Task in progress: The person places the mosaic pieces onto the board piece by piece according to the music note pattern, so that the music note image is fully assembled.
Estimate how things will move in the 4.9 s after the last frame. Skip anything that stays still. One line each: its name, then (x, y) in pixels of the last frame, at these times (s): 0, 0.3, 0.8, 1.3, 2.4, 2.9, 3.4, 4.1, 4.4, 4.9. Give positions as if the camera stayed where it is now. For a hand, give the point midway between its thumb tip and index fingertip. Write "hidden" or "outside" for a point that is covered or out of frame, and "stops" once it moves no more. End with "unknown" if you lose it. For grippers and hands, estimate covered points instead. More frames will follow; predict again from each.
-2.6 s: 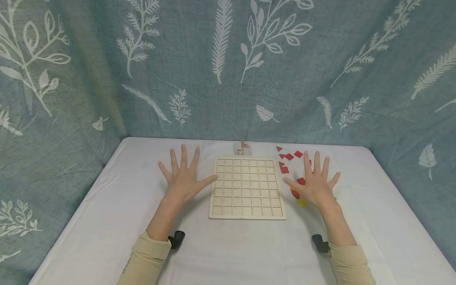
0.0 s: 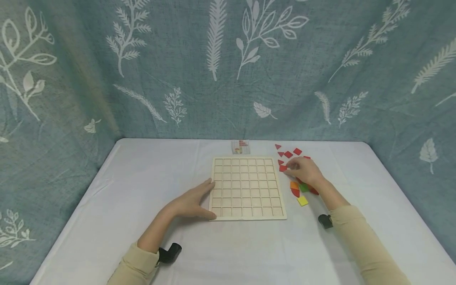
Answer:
red square tile: (283, 169) (280, 167) (262, 163) (247, 162) stops
red triangle tile: (281, 162) (281, 162) (281, 162) (281, 162) (281, 162) (281, 162) (281, 162) (273, 159) (261, 159) (253, 161)
right hand: (275, 168) (273, 167) (254, 164) (240, 162) (254, 158) (270, 160) (270, 163) (262, 160) (251, 160) (242, 162)

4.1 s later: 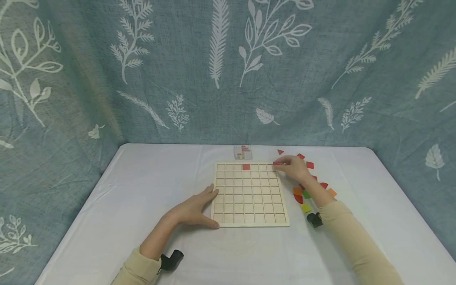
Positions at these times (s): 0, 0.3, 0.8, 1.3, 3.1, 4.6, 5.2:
red triangle tile: (276, 164) (264, 164) (255, 166) stops
red square tile: (291, 160) (291, 160) (291, 160) (291, 160) (289, 160) (248, 174) (247, 175)
right hand: (265, 164) (254, 165) (245, 167) (243, 167) (281, 160) (238, 174) (240, 171)

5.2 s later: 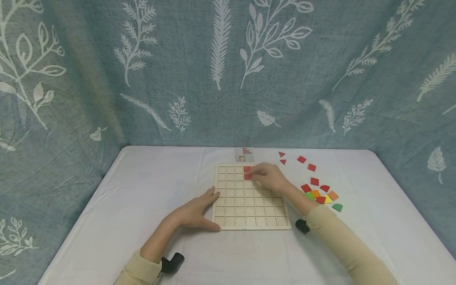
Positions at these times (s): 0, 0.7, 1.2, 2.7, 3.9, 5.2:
red square tile: (311, 167) (311, 167) (310, 167) (259, 175) stops
red triangle tile: (283, 162) (283, 162) (283, 162) (283, 162) hidden (271, 167)
right hand: (241, 173) (290, 164) (301, 167) (251, 175) (266, 162) (259, 168)

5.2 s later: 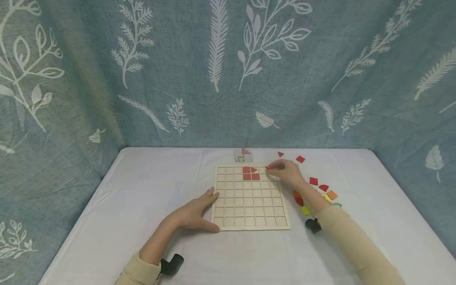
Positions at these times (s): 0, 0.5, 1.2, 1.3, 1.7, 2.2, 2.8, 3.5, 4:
red triangle tile: (269, 168) (264, 176) stops
red square tile: (301, 159) (301, 159) (301, 159) (301, 159) (301, 160) (300, 161) (279, 166) (250, 185) (247, 186)
right hand: (258, 169) (252, 176) (270, 164) (277, 162) (292, 160) (291, 160) (271, 166) (241, 185) (238, 185)

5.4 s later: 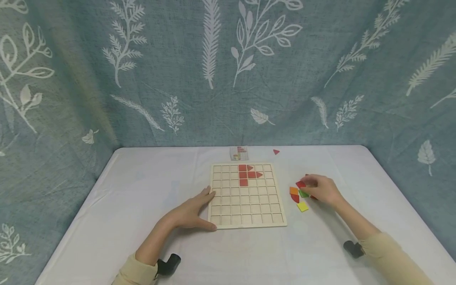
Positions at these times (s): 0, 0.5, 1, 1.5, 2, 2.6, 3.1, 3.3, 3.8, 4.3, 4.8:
red square tile: (301, 184) (299, 183) (281, 180) (258, 181) (253, 181) stops
red square tile: (309, 177) (309, 177) (309, 177) (309, 177) (309, 177) (309, 177) (309, 177) (310, 177) (307, 176) (288, 175) (266, 182)
right hand: (289, 183) (287, 181) (270, 178) (247, 181) (242, 180) (259, 177) (296, 174) (299, 175) (296, 176) (279, 175) (256, 182)

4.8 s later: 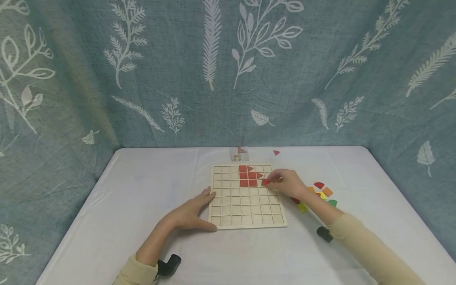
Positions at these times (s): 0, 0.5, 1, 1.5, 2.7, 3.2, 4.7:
red triangle tile: (276, 153) (276, 153) (276, 153) (276, 153) (276, 153) (276, 153) (269, 182)
right hand: (256, 182) (253, 182) (256, 180) (284, 174) (273, 160) (268, 154) (260, 181)

